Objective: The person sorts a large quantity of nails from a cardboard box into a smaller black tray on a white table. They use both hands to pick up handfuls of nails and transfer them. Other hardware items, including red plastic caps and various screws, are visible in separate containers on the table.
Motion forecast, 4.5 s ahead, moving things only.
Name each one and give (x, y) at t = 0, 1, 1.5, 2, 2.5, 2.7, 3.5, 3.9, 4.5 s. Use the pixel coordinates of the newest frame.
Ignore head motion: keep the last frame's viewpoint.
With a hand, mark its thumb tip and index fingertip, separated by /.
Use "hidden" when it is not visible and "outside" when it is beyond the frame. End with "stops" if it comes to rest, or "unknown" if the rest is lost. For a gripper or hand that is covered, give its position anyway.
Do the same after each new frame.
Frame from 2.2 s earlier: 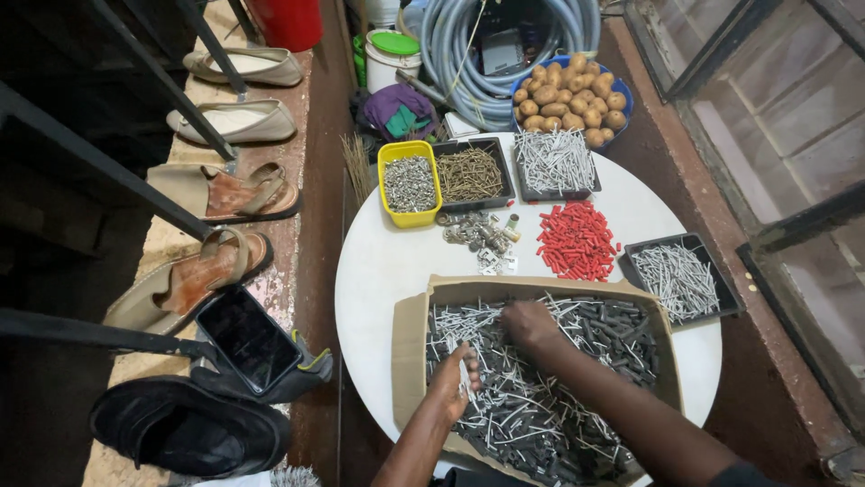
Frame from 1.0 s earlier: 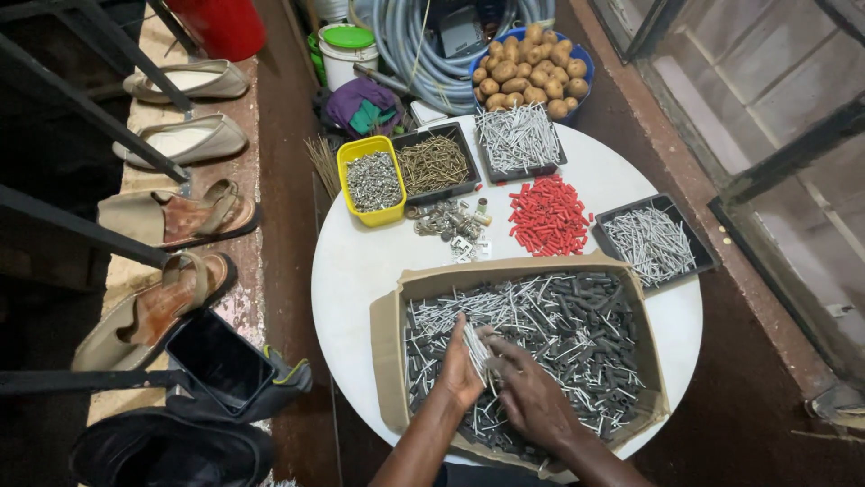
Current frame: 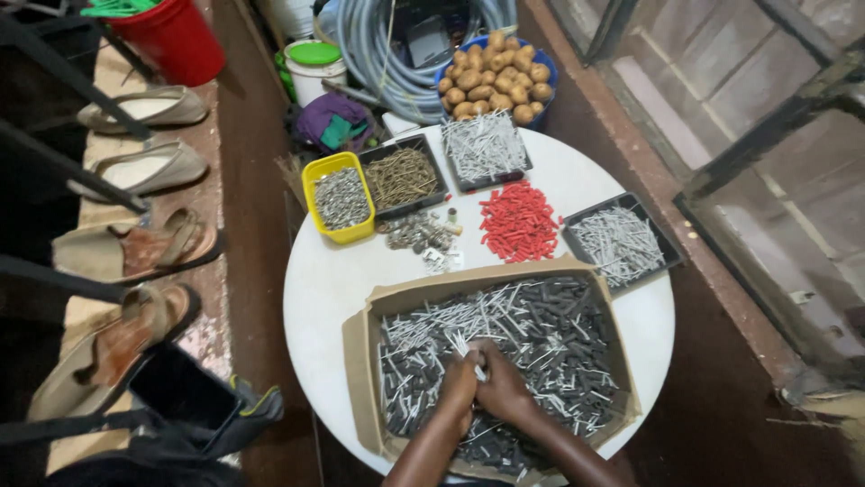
cardboard box of nails and black plugs: (492, 371) (492, 371) (492, 371) (504, 371) (506, 374) (523, 357) (491, 368) stops
bunch of silver nails: (468, 354) (614, 251) hidden hidden hidden hidden hidden hidden hidden
left hand: (471, 354)/(480, 358) (518, 308)/(500, 288) (530, 312)/(505, 294) (462, 314)/(447, 291) (375, 374)/(371, 382) (377, 393)/(372, 382) (370, 365)/(356, 383) (497, 319)/(486, 299) (470, 338)/(459, 338)
right hand: (471, 374)/(468, 350) (608, 258)/(624, 256) (632, 252)/(649, 237) (608, 318)/(623, 304) (620, 326)/(620, 337) (672, 359)/(670, 371) (604, 319)/(599, 308) (503, 311)/(500, 302) (479, 301)/(496, 311)

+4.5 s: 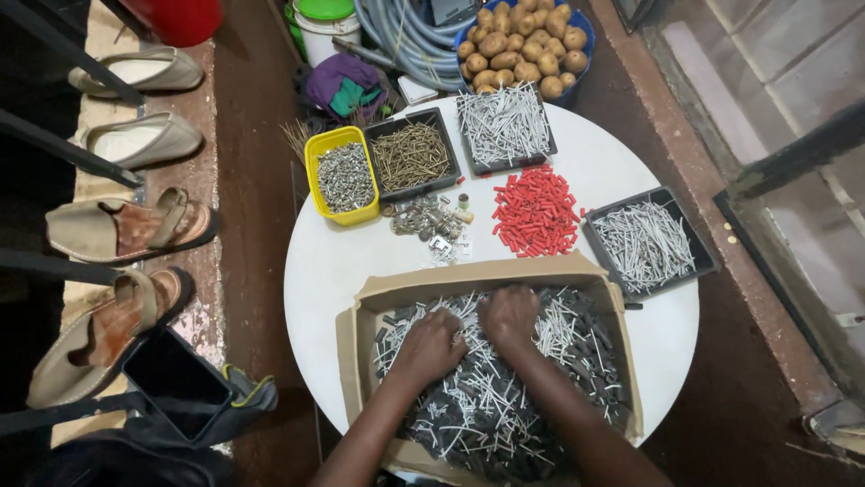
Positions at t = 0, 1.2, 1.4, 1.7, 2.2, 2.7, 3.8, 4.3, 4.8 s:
small black wall plug: (632, 306) (632, 306) (632, 306) (632, 306) (632, 306) (632, 306) (632, 306) (647, 327) (661, 349)
left hand: (465, 340)/(455, 337) (449, 350)/(445, 341) (448, 354)/(445, 343) (441, 356)/(437, 346) (434, 354)/(429, 345) (354, 341)/(353, 327) (362, 392)/(347, 354) (366, 388)/(346, 360) (375, 376)/(345, 340)
right hand: (479, 300)/(496, 310) (488, 296)/(499, 303) (486, 293)/(500, 303) (489, 287)/(509, 298) (487, 299)/(493, 295) (581, 250)/(591, 234) (613, 382)/(633, 405) (621, 329)/(622, 304) (666, 334)/(662, 338)

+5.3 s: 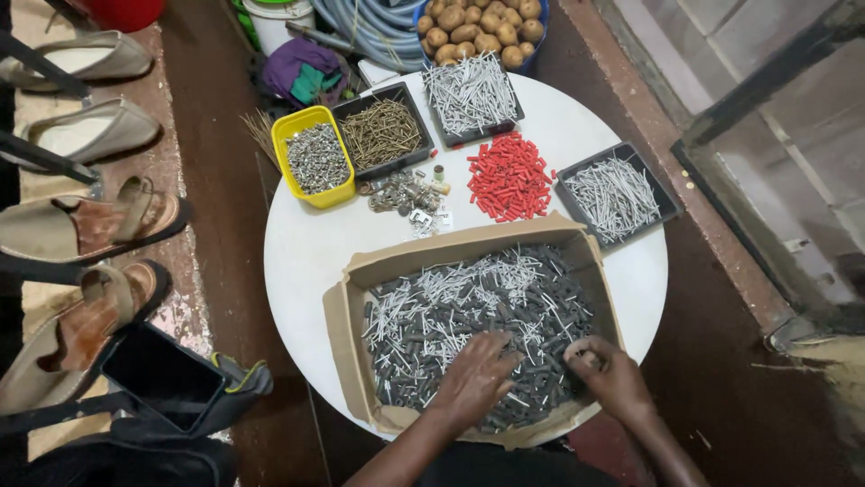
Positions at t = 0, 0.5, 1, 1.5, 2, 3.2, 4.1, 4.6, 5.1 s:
left hand: (511, 388)/(521, 355) (477, 361)/(462, 326) (442, 328)/(457, 338) (364, 324)/(326, 316) (357, 344)/(357, 352) (360, 341)/(353, 352) (414, 323)/(425, 319) (425, 333)/(435, 318) (425, 328)/(416, 307)
right hand: (568, 359)/(568, 361) (580, 342)/(579, 334) (530, 385)/(523, 360) (600, 328)/(597, 342) (607, 319)/(615, 325) (483, 324)/(497, 302) (517, 304)/(513, 285) (508, 311)/(504, 285) (510, 307)/(505, 294)

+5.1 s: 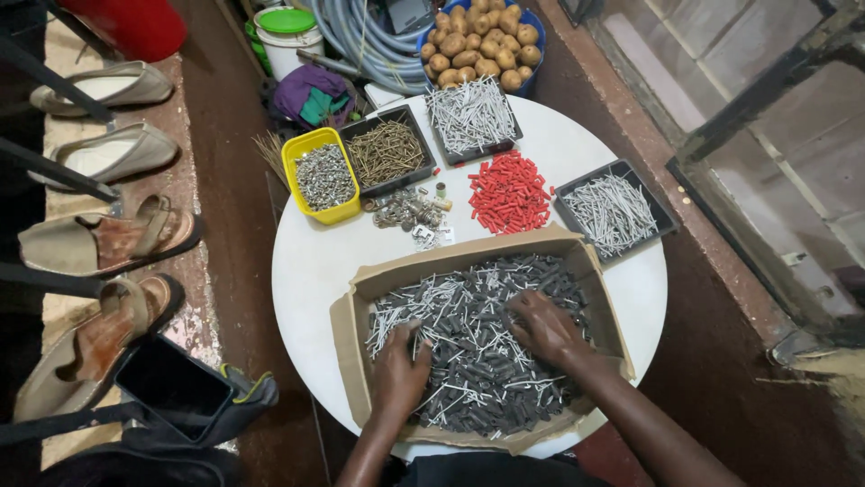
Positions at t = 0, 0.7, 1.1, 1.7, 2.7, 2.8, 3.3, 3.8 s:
bunch of silver nails: hidden (501, 299) (478, 319) (444, 320) (435, 331) (434, 333) (437, 338) (467, 317)
left hand: (427, 342)/(418, 321) (476, 285)/(494, 277) (465, 278)/(499, 287) (435, 288)/(459, 304) (423, 299)/(451, 311) (423, 299)/(449, 311) (433, 304)/(451, 310) (441, 290)/(477, 296)
right hand: (510, 321)/(505, 309) (506, 324)/(494, 310) (485, 312)/(488, 273) (501, 322)/(515, 304) (497, 322)/(514, 315) (498, 319)/(515, 317) (506, 325)/(520, 326) (467, 335)/(485, 322)

